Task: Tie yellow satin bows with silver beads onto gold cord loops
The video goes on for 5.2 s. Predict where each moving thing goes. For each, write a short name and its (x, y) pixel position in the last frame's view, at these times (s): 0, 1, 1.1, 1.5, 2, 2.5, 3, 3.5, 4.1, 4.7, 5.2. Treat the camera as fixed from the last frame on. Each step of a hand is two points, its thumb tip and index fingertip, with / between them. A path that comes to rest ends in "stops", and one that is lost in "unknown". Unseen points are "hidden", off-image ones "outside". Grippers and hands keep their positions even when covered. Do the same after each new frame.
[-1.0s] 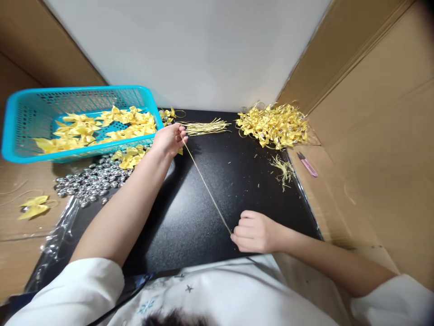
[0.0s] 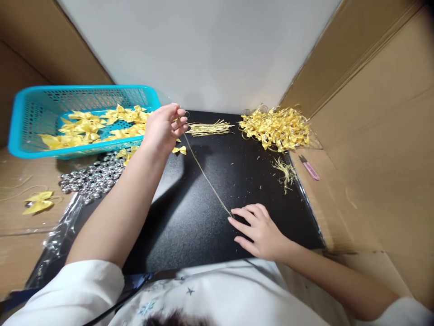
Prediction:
long gold cord: (205, 177) (201, 178) (201, 178) (203, 174) (203, 178) (201, 174) (202, 177) (199, 179) (210, 156) (218, 182) (217, 189)
left hand: (178, 103)/(175, 106) (184, 101)/(178, 106) (184, 101)/(177, 106) (173, 100)/(169, 101) (178, 99)/(175, 105) (174, 102)/(174, 104) (167, 99)/(168, 100) (179, 90)/(179, 100) (154, 83)/(151, 92) (162, 151)/(159, 154) (164, 160)/(162, 163)
right hand: (237, 236)/(230, 223) (237, 237)/(227, 228) (234, 240)/(224, 227) (243, 247)/(232, 239) (247, 237)/(239, 232) (237, 241)/(226, 231) (241, 250)/(231, 244) (230, 216)/(232, 208) (262, 199)/(263, 205) (274, 202)/(274, 207) (255, 175)/(259, 175)

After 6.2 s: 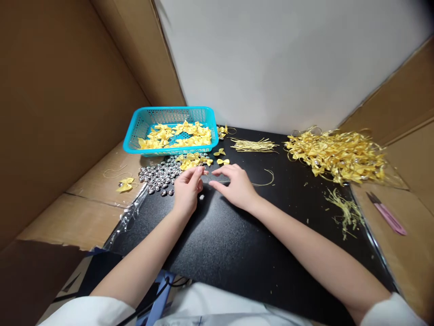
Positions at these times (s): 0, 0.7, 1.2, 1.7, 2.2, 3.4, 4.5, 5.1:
long gold cord: (258, 185) (221, 201) (232, 198) (234, 198) (233, 198) (242, 230) (285, 195) (319, 188)
left hand: (204, 167)/(204, 170) (182, 156)/(180, 160) (179, 155)/(178, 158) (195, 176)/(193, 177) (251, 245)/(250, 245) (280, 208)/(274, 213) (273, 201)/(270, 205) (267, 196)/(262, 201)
right hand: (211, 183)/(212, 178) (248, 229)/(252, 235) (308, 215)/(307, 221) (267, 214)/(268, 211) (270, 208)/(270, 212) (285, 203)/(279, 204) (309, 191)/(306, 197) (405, 183)/(404, 183)

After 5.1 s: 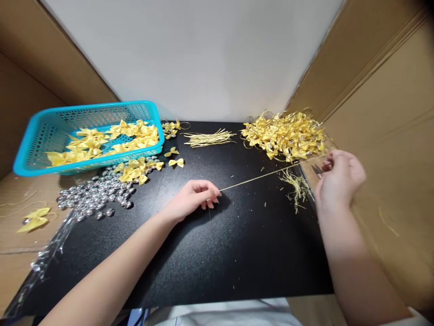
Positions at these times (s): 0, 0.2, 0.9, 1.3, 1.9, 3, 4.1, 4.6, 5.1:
long gold cord: (268, 174) (281, 173) (276, 175) (221, 180) (215, 185) (195, 177) hidden hidden (202, 178)
left hand: (220, 193)/(218, 198) (219, 195)/(216, 201) (210, 199)/(208, 204) (153, 182)/(149, 190) (144, 180)/(141, 186) (115, 177)/(112, 183) unknown
right hand: (333, 155)/(332, 155) (353, 157)/(354, 153) (345, 156)/(345, 155) (284, 166)/(280, 169) (268, 177)/(260, 173) (262, 185)/(255, 180) (191, 246)/(186, 210) (265, 190)/(274, 170) (264, 187)/(259, 161)

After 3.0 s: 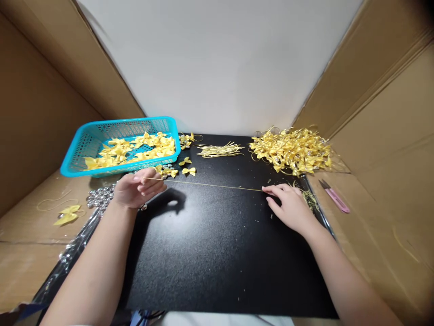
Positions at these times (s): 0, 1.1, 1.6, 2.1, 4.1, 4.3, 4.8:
long gold cord: (207, 185) hidden hidden (216, 185) hidden hidden hidden
right hand: (269, 197)/(262, 191) (199, 251)/(196, 216) (272, 202)/(281, 182) (271, 198)/(267, 173) unknown

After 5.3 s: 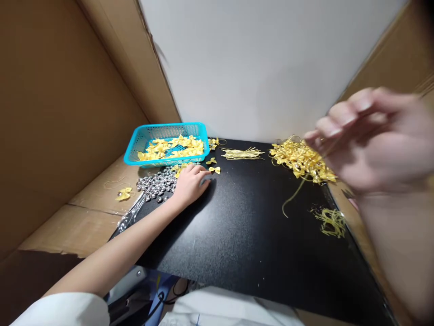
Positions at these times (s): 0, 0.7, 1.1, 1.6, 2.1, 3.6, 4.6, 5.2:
long gold cord: hidden (248, 200) (248, 197) (260, 193) (259, 192) (265, 193) stops
yellow satin bow: (215, 169) (228, 186) (236, 192) (252, 195) (247, 193) (248, 198) stops
left hand: (211, 179)/(213, 176) (226, 182)/(221, 182) (235, 196)/(231, 195) (255, 198)/(254, 192) (249, 192)/(248, 196) (248, 202)/(251, 194) stops

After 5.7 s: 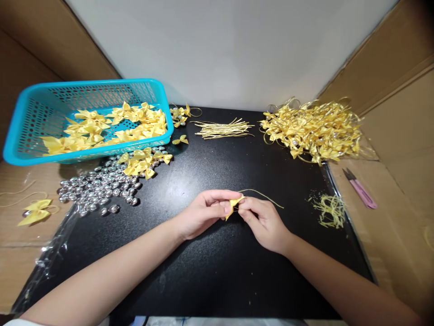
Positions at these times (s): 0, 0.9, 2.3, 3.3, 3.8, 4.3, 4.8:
long gold cord: (256, 192) (244, 191) (245, 192) (236, 200) (240, 197) (248, 189) (250, 196)
yellow satin bow: (233, 206) (235, 207) (236, 206) (224, 195) (222, 189) (234, 202) (224, 189)
left hand: (233, 211)/(238, 198) (239, 214)/(243, 194) (239, 212)/(245, 192) (225, 204)/(229, 181) (224, 194)/(227, 178) (243, 215)/(249, 211) (225, 199)/(235, 197)
right hand: (239, 210)/(239, 222) (239, 203)/(233, 203) (239, 205)/(238, 211) (241, 200)/(246, 213) (252, 195)/(253, 207) (247, 208)/(244, 219) (269, 189)/(266, 204)

